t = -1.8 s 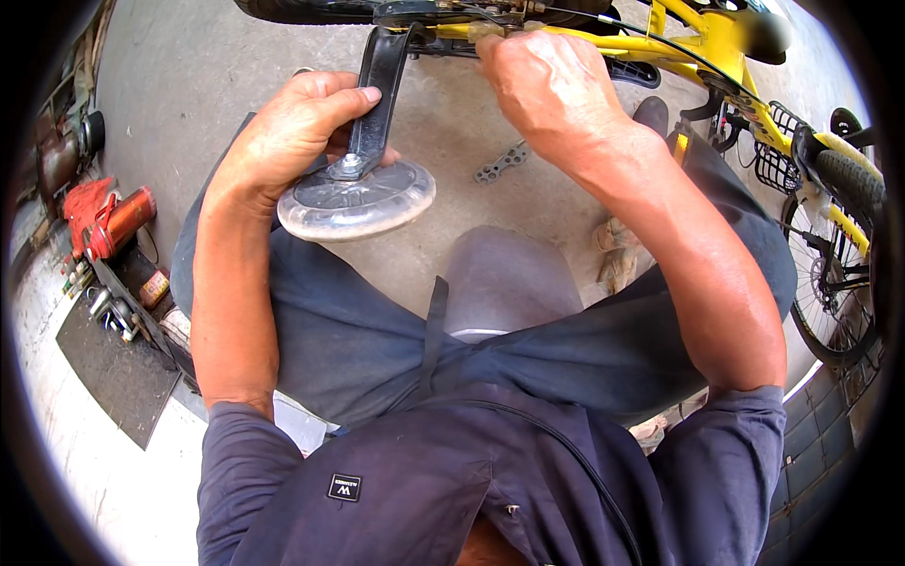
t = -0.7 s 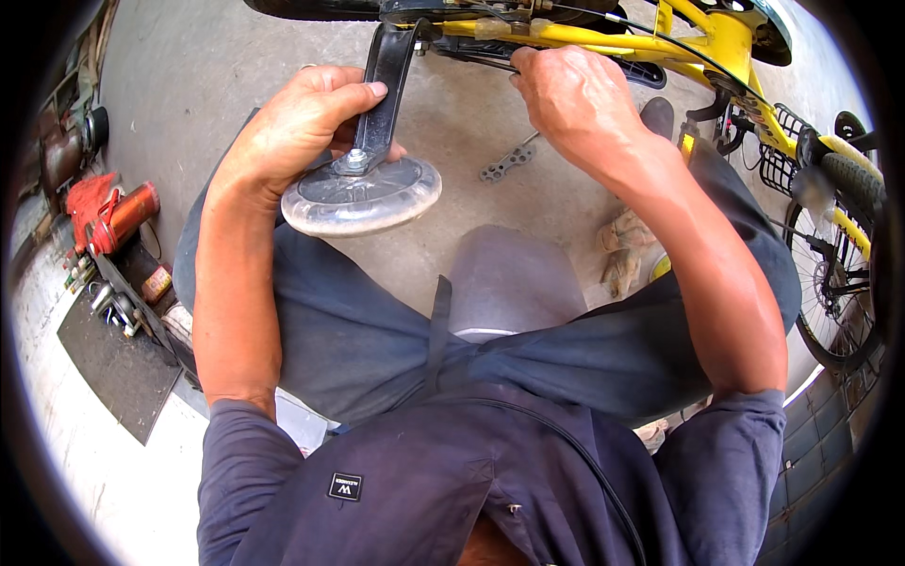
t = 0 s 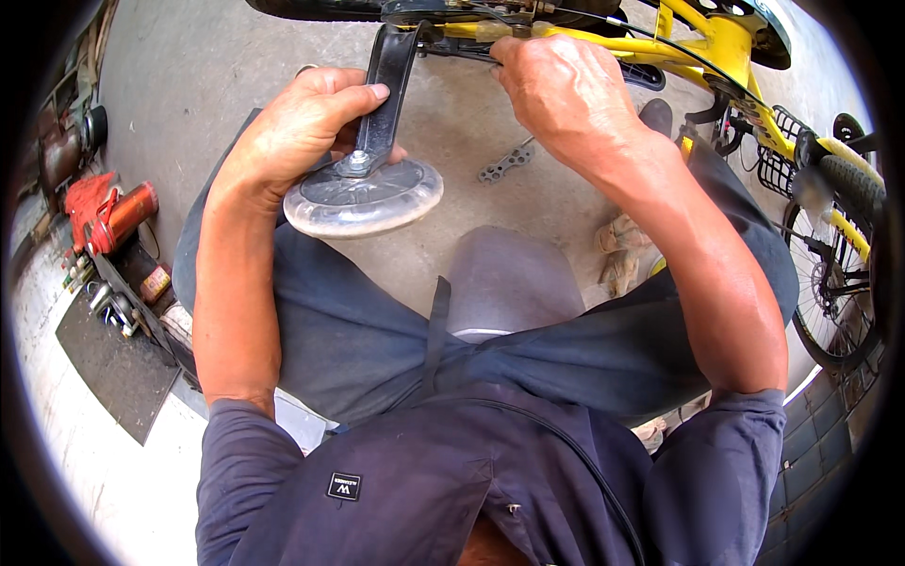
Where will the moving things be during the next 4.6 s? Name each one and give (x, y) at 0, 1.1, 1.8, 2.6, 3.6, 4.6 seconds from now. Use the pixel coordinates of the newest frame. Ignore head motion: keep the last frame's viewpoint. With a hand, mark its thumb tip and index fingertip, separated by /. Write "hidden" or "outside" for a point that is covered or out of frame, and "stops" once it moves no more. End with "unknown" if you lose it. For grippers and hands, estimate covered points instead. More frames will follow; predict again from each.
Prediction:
dark open-ended wrench: (488, 58) hidden hidden (497, 59) (510, 63) (499, 59)
left hand: (381, 92)/(378, 116) (377, 94)/(379, 115) (381, 92)/(378, 116) (391, 90)/(383, 114) (387, 83)/(377, 112) (388, 65)/(376, 96)
right hand: (520, 73)/(521, 78) (467, 58)/(474, 67) (513, 79)/(507, 78) (514, 74)/(523, 77) (528, 77)/(536, 71) (520, 75)/(519, 55)

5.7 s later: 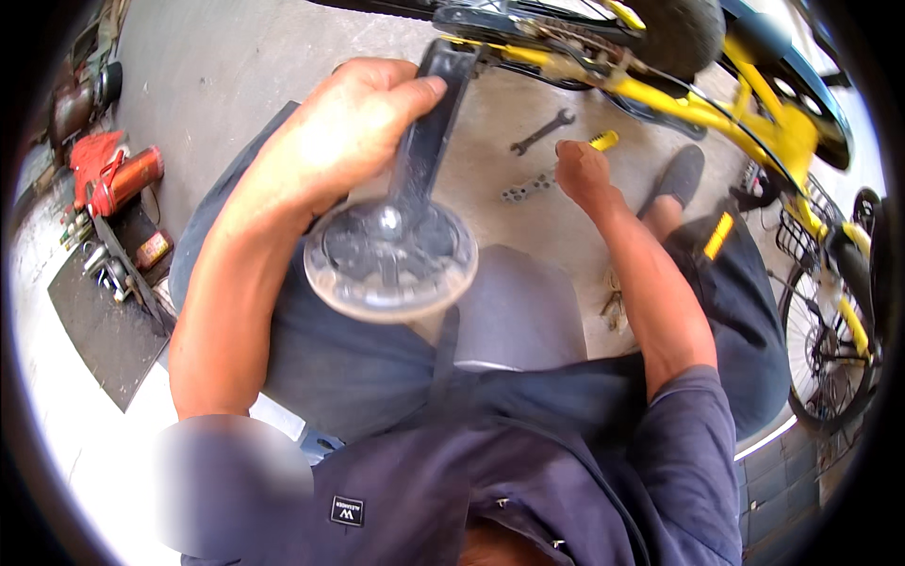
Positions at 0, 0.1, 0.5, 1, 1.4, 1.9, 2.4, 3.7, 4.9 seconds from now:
dark open-ended wrench: (543, 132) (543, 132) (543, 132) (538, 145) (549, 152) (584, 253) (599, 171) (559, 143) (544, 135)
training wheel with black bracket: (393, 218) (389, 233) (389, 237) (388, 238) (398, 205) (412, 171) (396, 175) stops
left hand: (434, 92)/(421, 125) (431, 99)/(421, 133) (433, 92)/(433, 131) (431, 88)/(430, 128) (436, 82)/(423, 120) (439, 74)/(438, 106) (428, 74)/(419, 102) stops
right hand: (565, 160)/(562, 162) (555, 148)/(551, 147) (552, 133)/(549, 128) (553, 142)/(551, 141) (557, 160)/(557, 155) (612, 200)/(611, 174) (599, 131)/(596, 105) (565, 83)/(563, 64) (564, 120)/(565, 120)

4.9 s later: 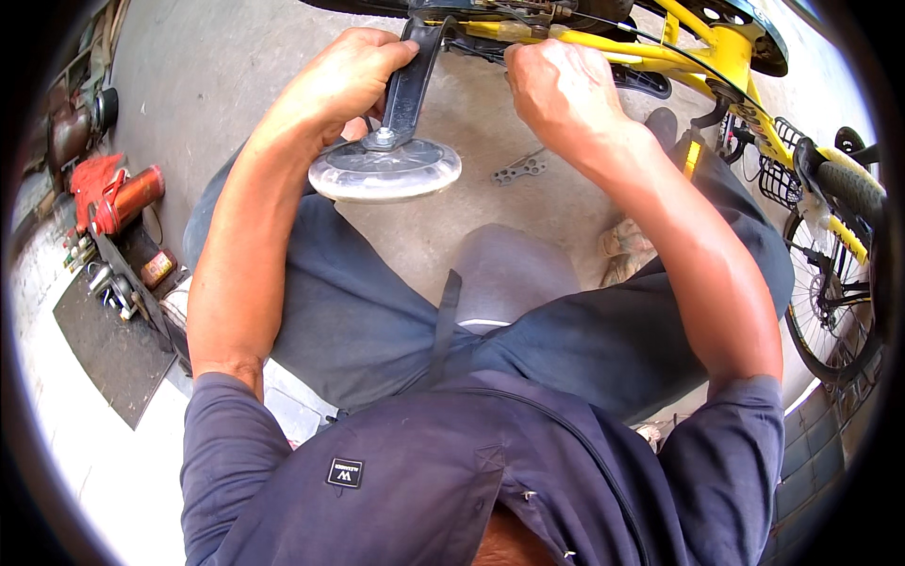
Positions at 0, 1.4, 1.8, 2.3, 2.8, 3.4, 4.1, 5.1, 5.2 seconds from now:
dark open-ended wrench: (492, 55) (549, 88) (523, 77) (511, 51) (488, 49) (497, 51) (507, 64) (521, 87) (526, 85)
right hand: (528, 79)/(530, 81) (538, 79)/(543, 85) (539, 62)/(522, 60) (528, 57)/(516, 43) (500, 56)/(492, 40) (520, 59)/(513, 43) (524, 81)/(535, 80) (544, 83)/(551, 90) (547, 89)/(551, 88)

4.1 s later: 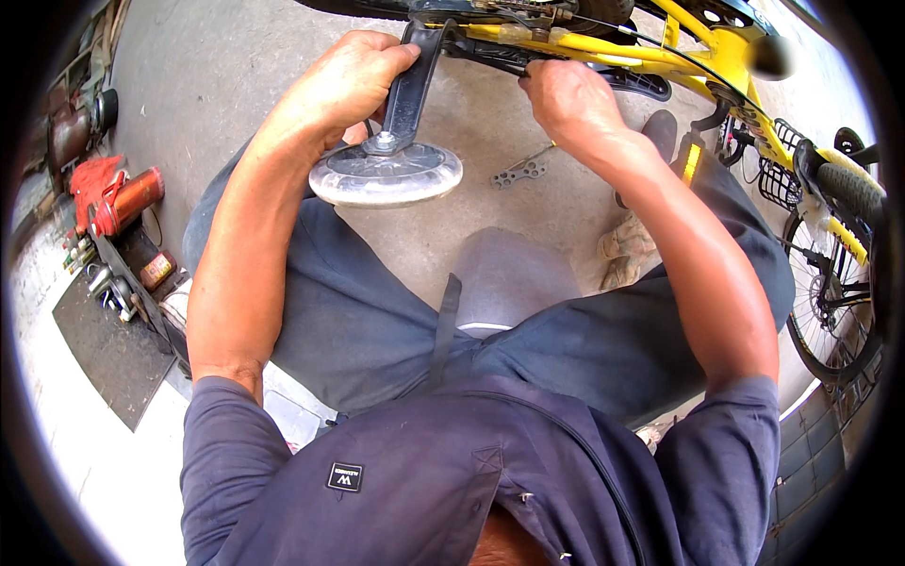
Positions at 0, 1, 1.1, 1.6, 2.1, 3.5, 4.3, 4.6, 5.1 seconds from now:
dark open-ended wrench: (509, 67) (523, 90) (528, 88) (520, 68) (503, 55) (496, 54) (521, 61) (518, 62) (510, 64)
right hand: (526, 84)/(537, 83) (547, 86)/(553, 93) (549, 92)/(553, 92) (544, 81)/(543, 62) (531, 66)/(526, 45) (525, 71)/(521, 70) (548, 81)/(554, 71) (544, 80)/(548, 67) (536, 79)/(537, 66)

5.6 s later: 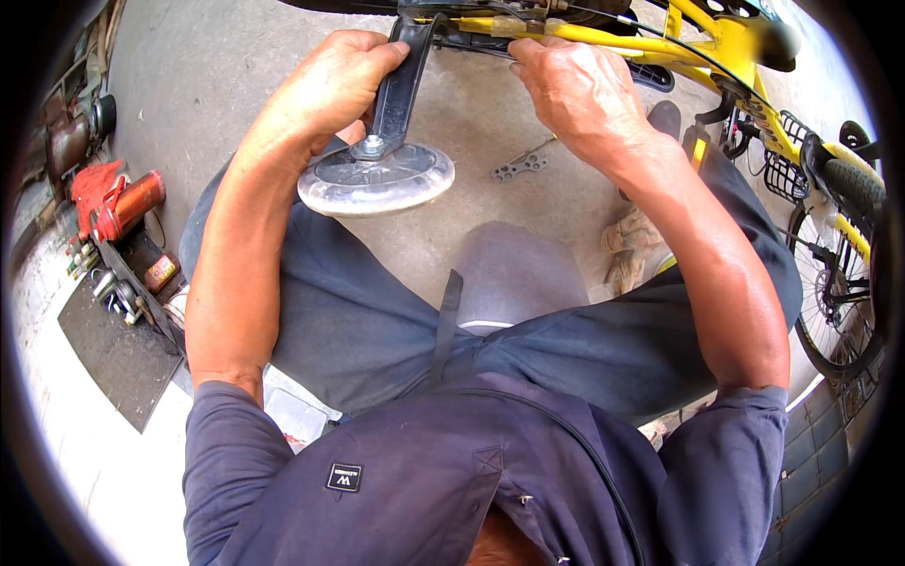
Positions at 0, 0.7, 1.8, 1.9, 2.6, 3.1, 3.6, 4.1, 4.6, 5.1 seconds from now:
dark open-ended wrench: (498, 54) (492, 50) (509, 72) (514, 77) (514, 57) (505, 53) (494, 49) (486, 47) (500, 52) (502, 55)
right hand: (525, 69)/(531, 59) (517, 62)/(524, 58) (537, 88)/(538, 88) (538, 90)/(542, 89) (539, 71)/(535, 52) (528, 64)/(526, 50) (527, 63)/(527, 61) (518, 61)/(517, 59) (534, 76)/(533, 75) (532, 76)/(528, 79)

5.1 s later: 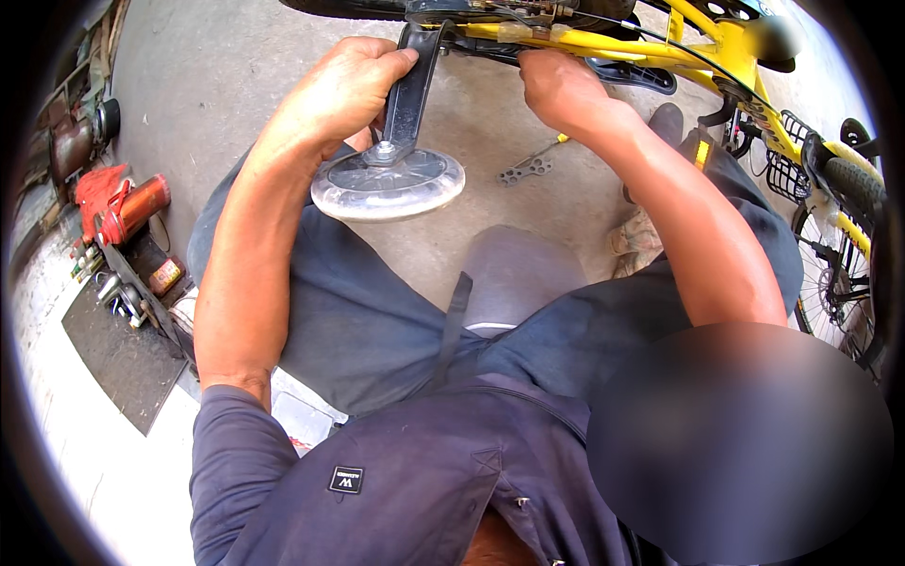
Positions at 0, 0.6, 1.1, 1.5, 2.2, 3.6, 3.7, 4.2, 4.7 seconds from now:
dark open-ended wrench: (506, 59) (521, 72) (515, 59) (510, 57) (499, 52) (511, 63) (511, 63) (510, 86) (513, 61)
right hand: (537, 80)/(532, 83) (544, 86)/(549, 76) (540, 71)/(540, 56) (533, 68)/(533, 53) (522, 60)/(525, 54) (534, 84)/(540, 82) (535, 82)/(540, 82) (539, 97)/(546, 93) (538, 75)/(541, 63)

